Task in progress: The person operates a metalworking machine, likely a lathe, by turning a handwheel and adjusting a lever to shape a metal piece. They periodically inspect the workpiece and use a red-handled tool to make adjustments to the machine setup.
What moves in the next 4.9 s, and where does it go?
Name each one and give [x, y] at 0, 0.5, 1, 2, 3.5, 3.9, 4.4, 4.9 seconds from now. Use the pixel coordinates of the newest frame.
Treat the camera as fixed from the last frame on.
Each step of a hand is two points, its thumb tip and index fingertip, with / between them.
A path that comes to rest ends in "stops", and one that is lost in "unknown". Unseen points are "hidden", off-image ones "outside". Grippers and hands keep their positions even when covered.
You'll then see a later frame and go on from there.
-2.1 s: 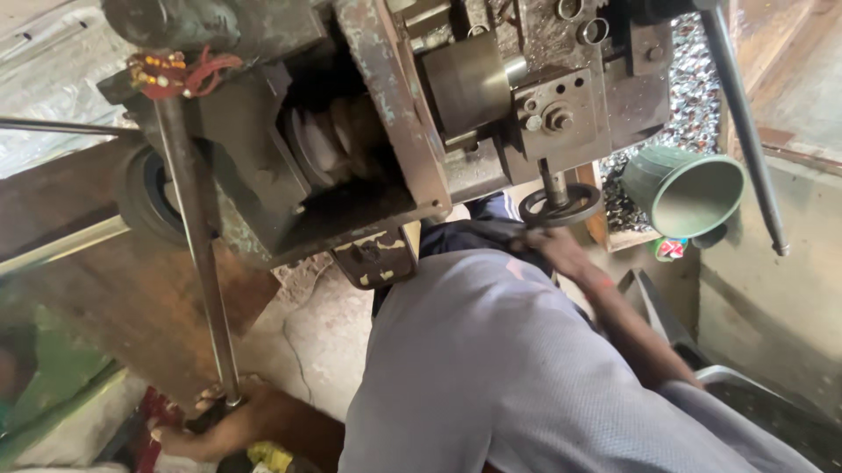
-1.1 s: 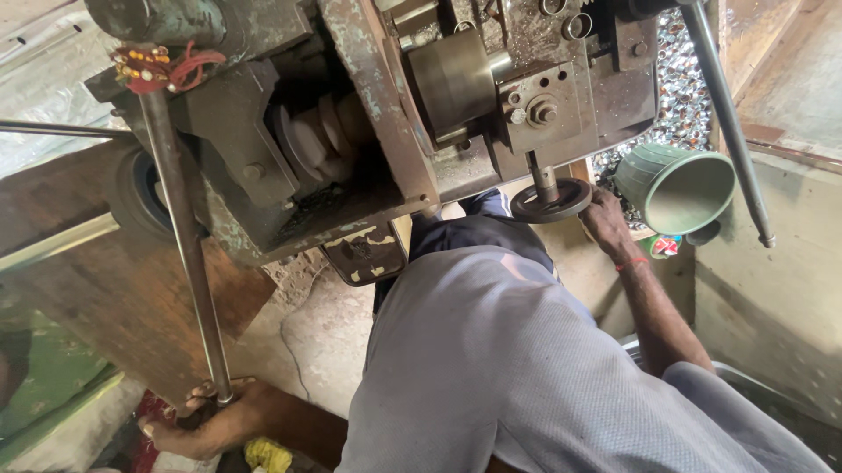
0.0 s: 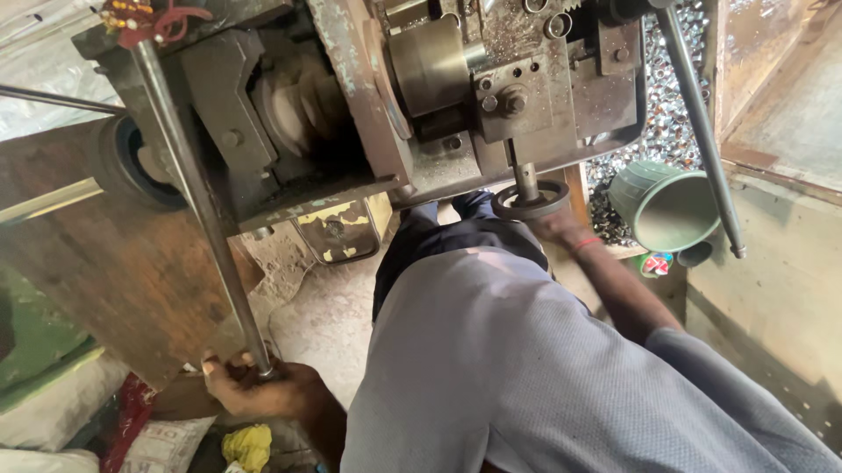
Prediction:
long shiny steel lever with red thread: [204, 210] [198, 207] [192, 208] [194, 203] [198, 209] [201, 202] [199, 211] [187, 206]
grey metal lever with black hub: [701, 131] [701, 131] [701, 131] [701, 131] outside outside outside outside
left hand: [248, 352]/[208, 369] [239, 363]/[205, 355] [197, 374]/[184, 354] [218, 375]/[185, 369] [213, 365]/[179, 361] [219, 360]/[190, 347] [217, 363]/[190, 353] [230, 355]/[214, 349]
right hand: [515, 209]/[512, 204] [504, 229]/[503, 237] [498, 236]/[506, 228] [404, 431]/outside outside/[795, 15] outside outside [784, 115]/[803, 130]

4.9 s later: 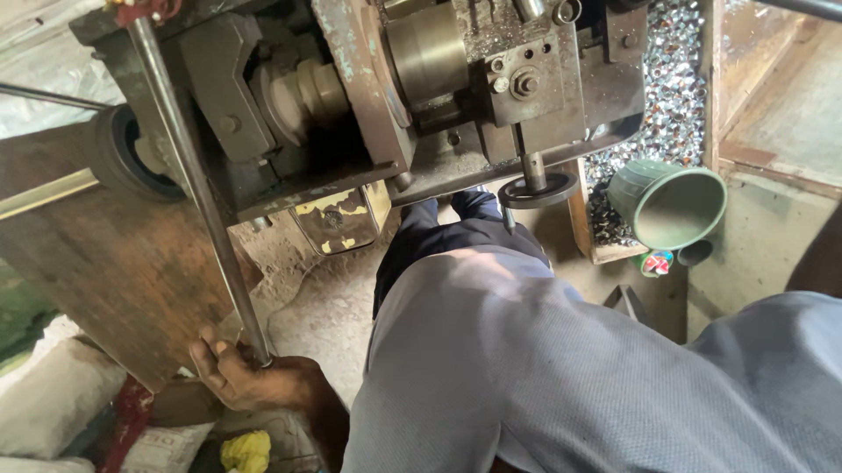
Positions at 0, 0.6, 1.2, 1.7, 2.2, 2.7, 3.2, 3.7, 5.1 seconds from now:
long shiny steel lever with red thread: [201, 194] [206, 195] [203, 204] [201, 202] [179, 209] [162, 213] [160, 210] [158, 207] [163, 200]
grey metal lever with black hub: [805, 7] [721, 102] [716, 125] [720, 133] stops
left hand: [240, 348]/[223, 341] [243, 350]/[222, 347] [207, 372]/[193, 349] [164, 395]/[169, 363] [139, 400]/[125, 375] [108, 393]/[100, 374] [95, 390]/[90, 375] [147, 354]/[93, 379] [159, 337]/[101, 369]
right hand: [793, 119]/[811, 134] [731, 170]/[741, 193] [722, 155]/[741, 174] [537, 229]/[533, 216] [494, 225]/[488, 233] [488, 227]/[484, 235] [495, 222]/[496, 207] [515, 204]/[513, 195] [595, 184]/[560, 221]

